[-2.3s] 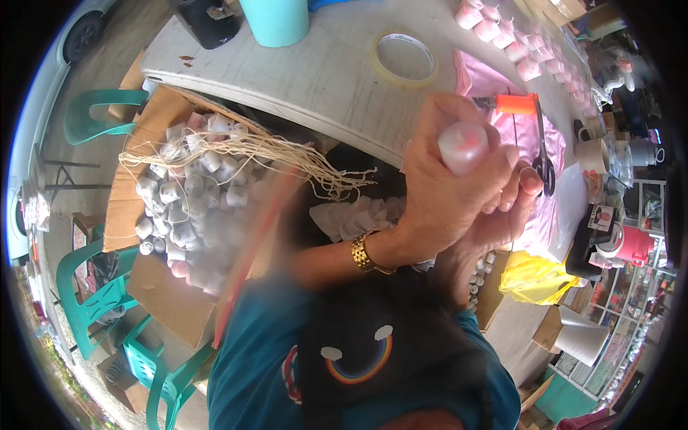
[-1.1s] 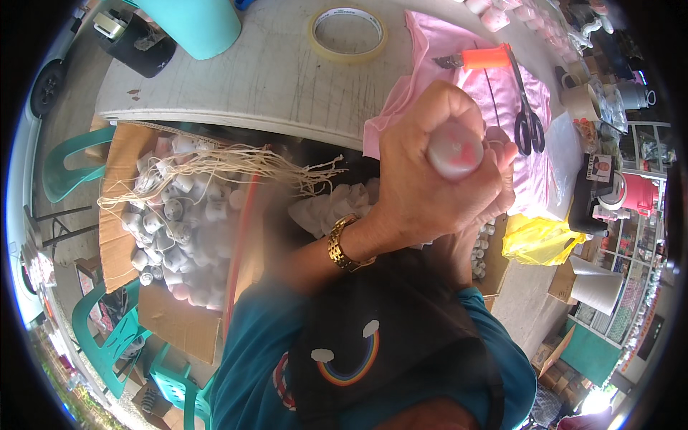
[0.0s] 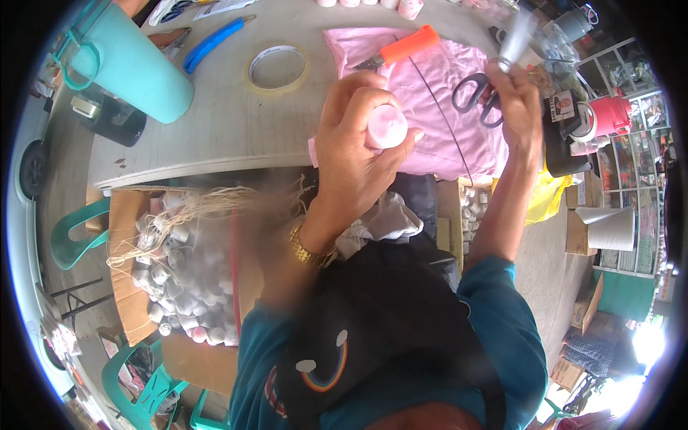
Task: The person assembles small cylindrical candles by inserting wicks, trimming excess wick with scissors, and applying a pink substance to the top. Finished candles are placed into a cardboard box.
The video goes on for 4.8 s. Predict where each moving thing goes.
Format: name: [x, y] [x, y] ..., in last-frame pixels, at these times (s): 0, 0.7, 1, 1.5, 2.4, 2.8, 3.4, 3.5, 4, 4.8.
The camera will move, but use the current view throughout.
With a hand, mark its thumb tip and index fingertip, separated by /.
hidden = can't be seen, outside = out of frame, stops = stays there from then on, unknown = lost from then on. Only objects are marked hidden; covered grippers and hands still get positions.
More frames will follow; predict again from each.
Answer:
small pink-and-white candle: [386, 127] [401, 129] [408, 126] [427, 210] [353, 147] [319, 121] [338, 127] [341, 127] [332, 108] outside
black-handled scissors: [502, 68] [504, 98] [490, 162] [488, 179] [372, 163] [410, 175] [410, 166] [411, 164] [442, 81] [431, 76]
length of cream wick string: hidden hidden hidden hidden hidden [363, 103] [391, 118] [396, 115] [377, 128] hidden
left hand: [412, 127]/[397, 103] [418, 131]/[406, 110] [441, 148]/[428, 105] [433, 226]/[438, 180] [359, 106]/[379, 121] [313, 64]/[372, 60] [341, 77]/[386, 71] [344, 79]/[390, 74] [326, 73]/[339, 48] [351, 76]/[336, 45]
right hand: [486, 66]/[480, 69] [502, 89]/[489, 83] [509, 116]/[479, 127] [494, 156]/[475, 173] [431, 176]/[344, 182] [432, 245]/[400, 184] [414, 216]/[398, 168] [414, 212]/[400, 167] [454, 104]/[464, 97] outside

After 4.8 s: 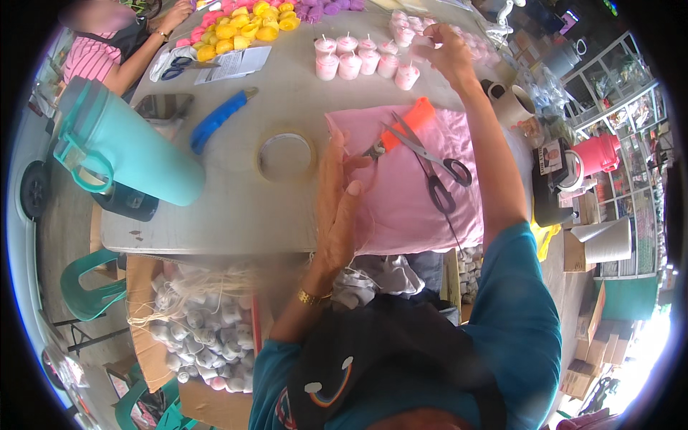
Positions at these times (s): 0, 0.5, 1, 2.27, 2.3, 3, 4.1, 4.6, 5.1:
length of cream wick string: hidden hidden [345, 266] [357, 291] [355, 289] hidden [403, 272] hidden hidden
left hand: [355, 180]/[338, 135] [367, 184]/[359, 148] [384, 192]/[395, 185] [179, 310]/[170, 301] [179, 309]/[170, 300] [259, 326]/[249, 272] [258, 287]/[254, 283] [266, 301]/[263, 298] [272, 314]/[270, 314]
right hand: [413, 50]/[423, 36] [413, 67]/[416, 58] [398, 122]/[379, 118] [369, 292]/[365, 283] [364, 294]/[360, 283] [384, 287]/[379, 270] [442, 285]/[435, 283] [414, 306]/[411, 308] [413, 303]/[410, 305]

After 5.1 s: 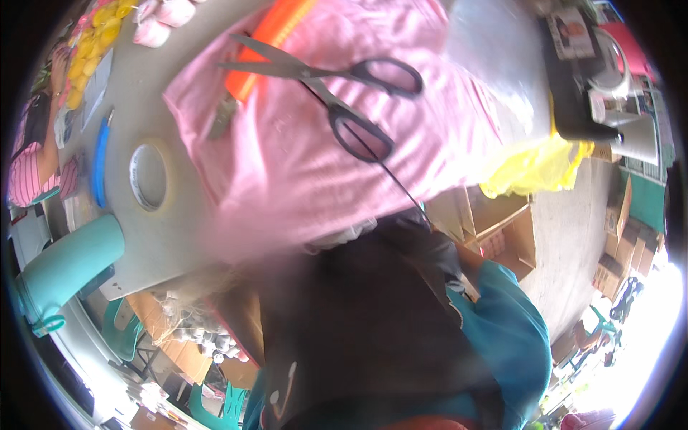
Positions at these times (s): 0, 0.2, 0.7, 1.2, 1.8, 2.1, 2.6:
small pink-and-white candle: hidden hidden hidden hidden hidden [278, 290] [317, 321]
length of cream wick string: hidden hidden hidden hidden hidden [391, 248] [379, 321]
left hand: [270, 272]/[270, 270] [277, 274]/[278, 273] [290, 277]/[292, 278] [304, 267]/[305, 267] [289, 260]/[273, 252] [299, 289]/[258, 276] [354, 319]/[305, 315]
right hand: [421, 212]/[419, 214] [416, 197]/[414, 200] [403, 181]/[403, 186] [416, 156]/[415, 161] [429, 150]/[430, 150] [401, 239]/[398, 236] [354, 310]/[336, 323]

